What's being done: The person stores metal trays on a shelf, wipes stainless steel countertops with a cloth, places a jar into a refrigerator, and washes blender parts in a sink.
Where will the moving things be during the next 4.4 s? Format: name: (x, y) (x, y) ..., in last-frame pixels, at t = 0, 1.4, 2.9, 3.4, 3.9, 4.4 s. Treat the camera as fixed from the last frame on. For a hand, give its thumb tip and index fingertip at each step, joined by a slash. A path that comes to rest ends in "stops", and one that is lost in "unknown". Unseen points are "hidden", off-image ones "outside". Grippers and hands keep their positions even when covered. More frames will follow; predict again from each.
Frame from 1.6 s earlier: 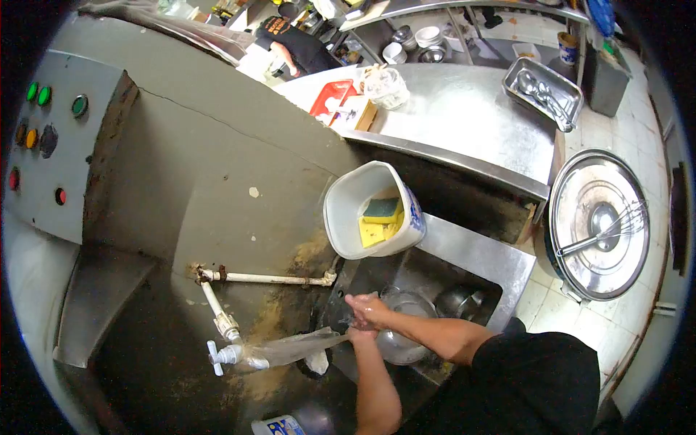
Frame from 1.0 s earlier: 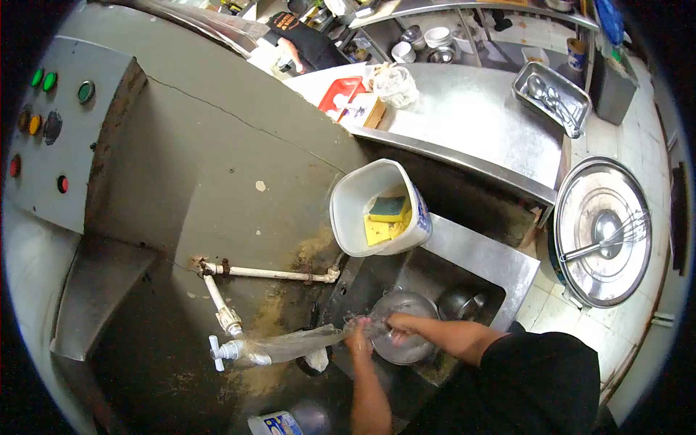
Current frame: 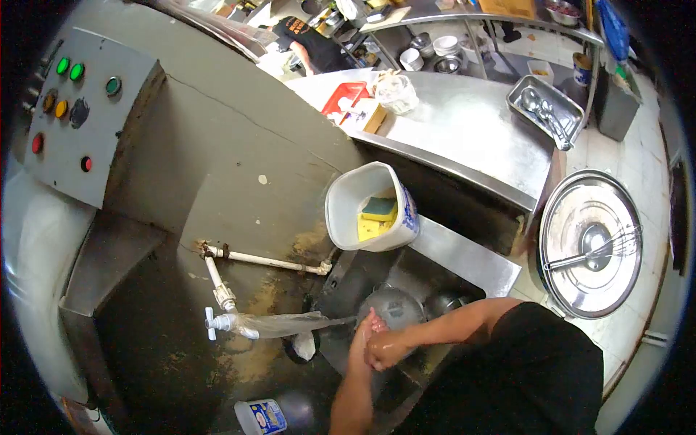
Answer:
stack of metal trays with ladles: (545, 110) (545, 110) (545, 110) (545, 110) (545, 113) (529, 113)
grey cleaning cloth: hidden hidden hidden hidden (654, 114) (619, 75)
white faucet handle: (210, 323) (215, 311) hidden (292, 302) (292, 302) hidden
left hand: (369, 310)/(370, 324) (222, 310)/(209, 306) (667, 226)/(665, 210) (647, 125)/(642, 124) (569, 126)/(566, 131) (584, 100)/(579, 115)
right hand: (379, 362)/(380, 360) (612, 408)/(610, 414) unknown

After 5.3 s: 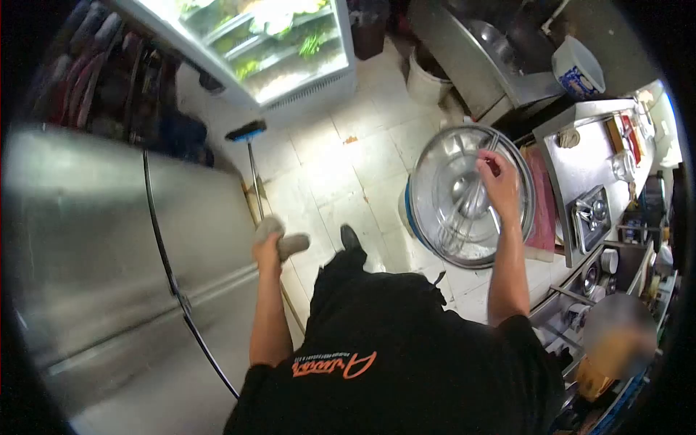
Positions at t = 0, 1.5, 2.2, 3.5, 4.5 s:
stack of metal trays with ladles: (590, 219) (590, 219) (590, 219) (590, 219) (645, 237)
grey cleaning cloth: (278, 238) hidden hidden (503, 366) (595, 313)
left hand: (277, 235)/(272, 232) outside (330, 31)/(326, 33) (576, 236)/(566, 237) (647, 235)/(647, 235)

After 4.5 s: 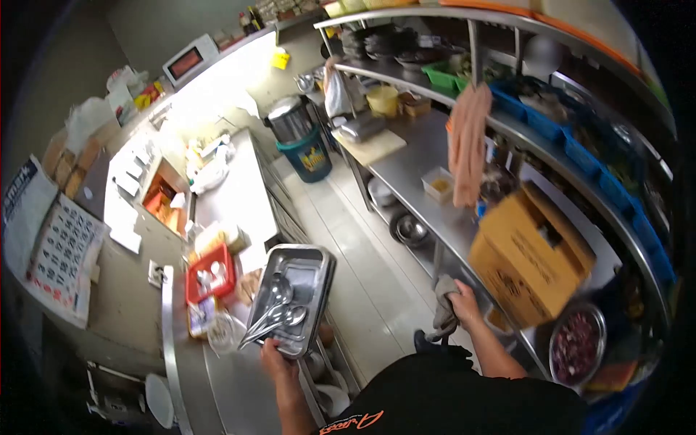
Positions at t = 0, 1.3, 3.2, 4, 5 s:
stack of metal trays with ladles: (288, 299) (314, 47) hidden hidden hidden
grey cleaning cloth: (444, 307) (411, 175) stops
left hand: (272, 340)/(273, 339) (290, 52)/(296, 52) (329, 122)/(329, 123) (321, 162)/(317, 165) (342, 159)/(338, 160)
right hand: (448, 294)/(446, 284) (354, 48)/(355, 34) (369, 199)/(371, 205) (340, 225)/(344, 225) (353, 227)/(353, 226)

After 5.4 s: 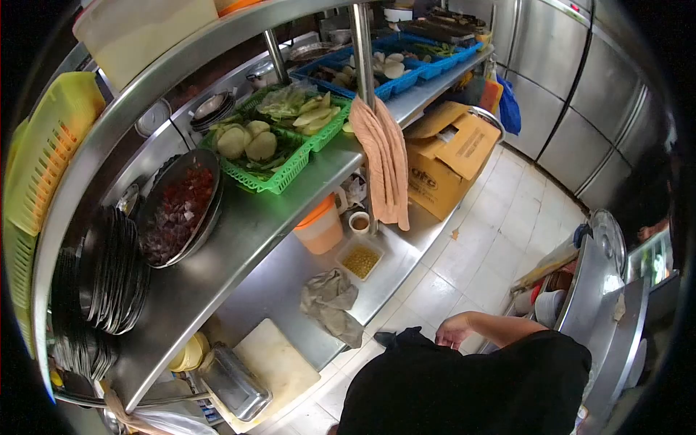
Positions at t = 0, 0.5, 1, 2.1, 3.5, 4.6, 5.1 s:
grey cleaning cloth: (331, 306) (331, 306) (331, 306) (331, 306) hidden outside outside
left hand: (349, 411)/(350, 415) (346, 406)/(348, 409) (347, 409)/(350, 412) (341, 417)/(340, 414) (352, 342)/(343, 326) outside outside
right hand: (439, 342)/(440, 346) (443, 354)/(437, 353) (447, 357)/(442, 360) (412, 334)/(406, 330) (320, 353)/(310, 347) outside outside

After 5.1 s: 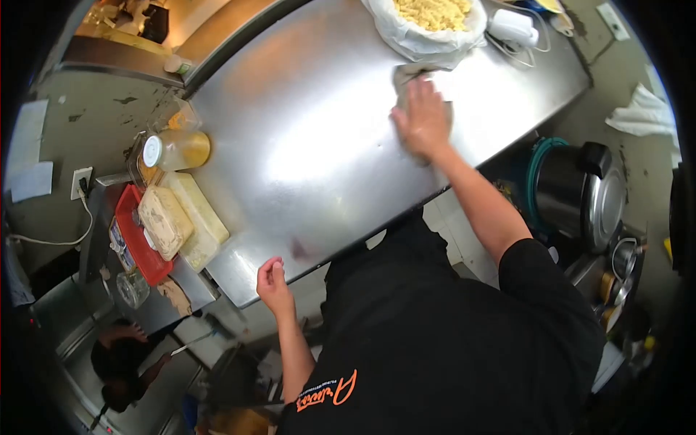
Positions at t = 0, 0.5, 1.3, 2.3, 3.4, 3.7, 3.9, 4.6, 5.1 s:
grey cleaning cloth: (419, 92) (310, 155) (391, 261) (240, 297) (190, 294) (187, 294) (185, 288) stops
beige rag: (175, 296) (175, 296) (175, 296) (175, 296) (180, 338) (165, 295) stops
left hand: (276, 261)/(275, 257) (291, 303)/(290, 299) (362, 311)/(365, 308) (262, 336)/(256, 333) (179, 350)/(170, 350) (170, 326)/(154, 319) (177, 333)/(165, 327) (284, 303)/(284, 306) (374, 201)/(370, 216)
right hand: (399, 110)/(414, 83) (311, 118)/(298, 124) (361, 274)/(363, 277) (221, 325)/(211, 321) (178, 324)/(180, 325) (169, 319)/(159, 311) (197, 313)/(196, 307) (442, 295)/(452, 292) (494, 194)/(503, 184)

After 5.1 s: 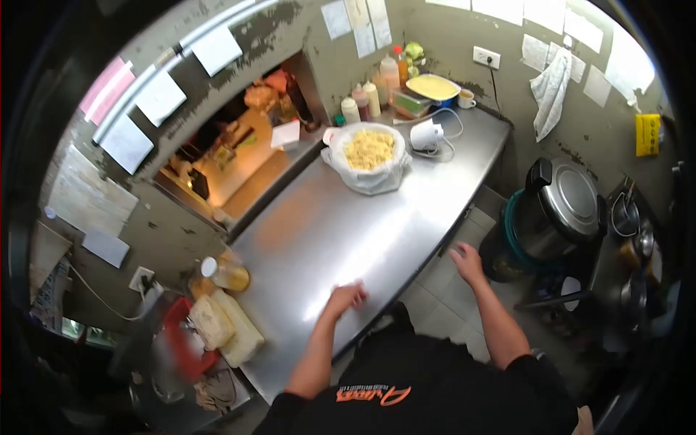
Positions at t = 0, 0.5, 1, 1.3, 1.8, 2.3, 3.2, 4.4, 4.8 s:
white plastic bag of yellow food: (368, 154) (369, 153) (367, 154) (369, 159) (351, 234) (322, 219) (319, 184) outside outside
white bowl: (368, 160) (370, 156) (371, 156) (372, 161) (357, 233) (349, 233) (349, 233) hidden hidden
left hand: (360, 283)/(363, 297) (359, 167)/(363, 173) (362, 173)/(346, 188) (368, 167)/(358, 176) (323, 256)/(323, 259) (338, 200)/(307, 191) (351, 231)/(272, 246) outside outside
right hand: (452, 252)/(458, 243) (461, 218)/(462, 217) (397, 142)/(389, 152) (399, 156)/(390, 155) (372, 196)/(364, 196) (312, 189)/(287, 178) (280, 216)/(280, 230) outside outside

